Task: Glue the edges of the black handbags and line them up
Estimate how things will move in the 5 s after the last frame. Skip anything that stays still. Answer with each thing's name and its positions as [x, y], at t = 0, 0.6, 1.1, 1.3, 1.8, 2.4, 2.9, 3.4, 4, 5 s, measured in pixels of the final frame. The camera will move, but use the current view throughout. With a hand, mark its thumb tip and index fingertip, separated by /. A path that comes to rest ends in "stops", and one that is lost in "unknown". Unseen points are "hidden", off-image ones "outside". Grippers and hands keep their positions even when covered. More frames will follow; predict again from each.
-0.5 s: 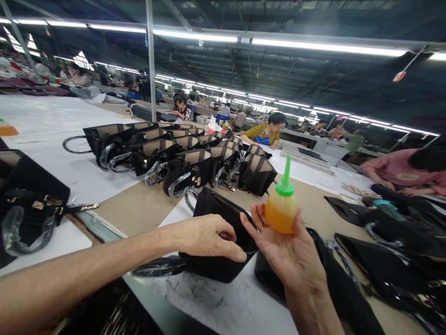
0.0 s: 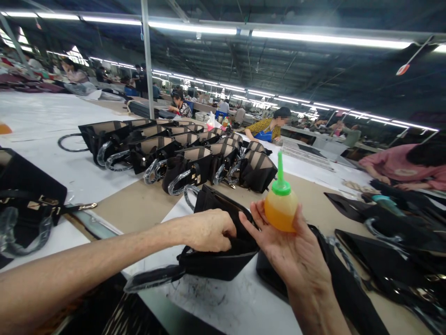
black handbag with tan side panels: [217, 242] [205, 238] [206, 239] [215, 237] [218, 235] [192, 249] [180, 263] [181, 260] [181, 260] [181, 265]
glue bottle with green nozzle: [281, 207] [269, 197] [270, 200] [267, 201] [266, 201] [319, 245] [297, 251] [284, 228] [281, 227] [278, 241]
left hand: [231, 250]/[226, 255] [141, 223]/[143, 222] [207, 225]/[202, 198] [210, 212]/[199, 197] [211, 199]/[211, 198] [221, 186]/[222, 189] [215, 215]/[218, 216] [217, 216]/[219, 219] stops
right hand: [297, 200]/[276, 196] [282, 189]/[268, 185] [281, 193]/[268, 190] [280, 195]/[267, 191] [278, 191]/[264, 190] [325, 253]/[313, 234] [296, 257]/[296, 240] [282, 230]/[294, 215] [280, 231]/[289, 217] [277, 245]/[285, 228]

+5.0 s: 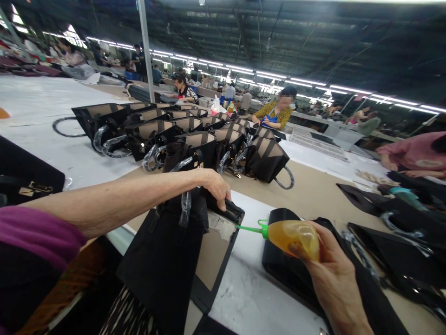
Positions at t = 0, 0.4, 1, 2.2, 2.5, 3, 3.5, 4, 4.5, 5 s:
black handbag with tan side panels: [181, 259] [181, 257] [185, 258] [184, 259] [185, 259] [188, 215] [175, 215] [164, 228] [155, 242] [152, 250]
glue bottle with green nozzle: [293, 238] [292, 243] [285, 263] [274, 295] [267, 311] [280, 269] [245, 232] [238, 230] [235, 234] [233, 243]
left hand: [223, 211]/[226, 213] [223, 212]/[226, 214] [223, 213]/[226, 215] [224, 216]/[226, 217] [224, 218]/[226, 218] [216, 185]/[219, 184] [195, 198]/[199, 193] [188, 211]/[194, 205] [170, 238]/[186, 223] [160, 245]/[182, 229]
right hand: [292, 244]/[301, 224] [289, 247]/[298, 228] [285, 266]/[292, 246] [273, 305]/[280, 274] [267, 322]/[275, 286] [283, 271]/[281, 253] [244, 234]/[253, 221] [234, 231]/[242, 220] [233, 234]/[241, 224] [232, 243]/[238, 233]

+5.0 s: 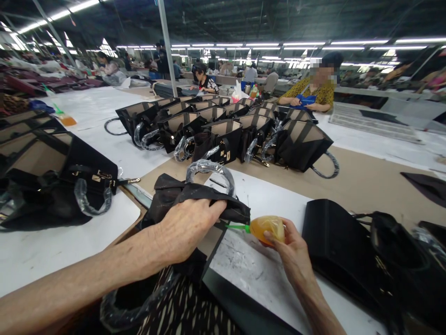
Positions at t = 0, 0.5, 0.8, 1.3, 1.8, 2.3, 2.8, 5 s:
black handbag with tan side panels: [194, 228] [191, 230] [191, 231] [193, 231] [192, 236] [192, 236] [192, 236] [207, 198]
glue bottle with green nozzle: [268, 230] [267, 235] [264, 244] [262, 260] [260, 269] [262, 266] [265, 281] hidden
left hand: [200, 225]/[217, 212] [196, 228]/[215, 218] [195, 229]/[216, 218] [202, 228]/[215, 219] [204, 233]/[213, 224] [203, 234]/[212, 226] [201, 233]/[210, 221] [212, 188]/[227, 185]
right hand: [268, 230]/[273, 222] [266, 235]/[270, 226] [265, 244]/[267, 234] [263, 258]/[264, 248] [261, 270]/[264, 255] [262, 266]/[266, 252] [266, 278]/[261, 266] unknown

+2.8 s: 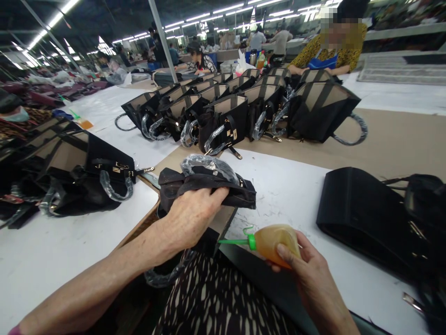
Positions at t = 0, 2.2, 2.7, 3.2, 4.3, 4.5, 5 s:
black handbag with tan side panels: [202, 209] [213, 174] [222, 189] [235, 209] [248, 227] [252, 223] [251, 213]
glue bottle with green nozzle: [277, 246] hidden outside [304, 130] [358, 154] [358, 152] [372, 147]
left hand: [210, 206]/[219, 196] [216, 164]/[231, 160] unknown

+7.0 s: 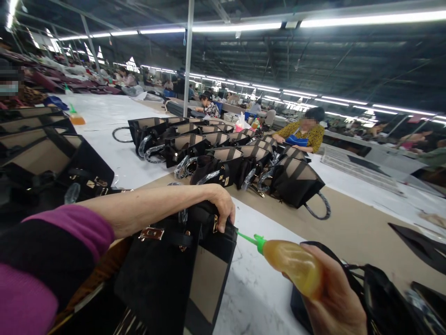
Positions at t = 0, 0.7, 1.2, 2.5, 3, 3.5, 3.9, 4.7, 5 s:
black handbag with tan side panels: [181, 272] [181, 273] [180, 275] hidden [179, 273] [180, 243] [180, 221] [169, 242] [165, 251]
glue bottle with green nozzle: [293, 265] [289, 270] [290, 263] [273, 328] [276, 330] [280, 280] [258, 247] [251, 251] [250, 255]
right hand: [294, 274]/[301, 251] [289, 277]/[299, 255] [289, 268]/[296, 249] outside/[277, 303] [278, 332]/[277, 306] [283, 280]/[284, 266] [254, 248]/[264, 236] [250, 249]/[255, 242] [250, 254]/[254, 246]

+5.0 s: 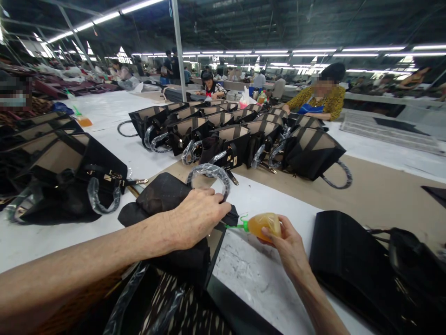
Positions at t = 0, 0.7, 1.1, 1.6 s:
glue bottle with green nozzle: [265, 227] [265, 236] [267, 249] [267, 258]
left hand: [212, 218]/[219, 217] [210, 224]/[218, 221] [211, 224]/[217, 222] [211, 228]/[217, 224]
right hand: [265, 226]/[269, 219] [265, 235]/[268, 227] [267, 248]/[269, 237] [266, 255]/[267, 245]

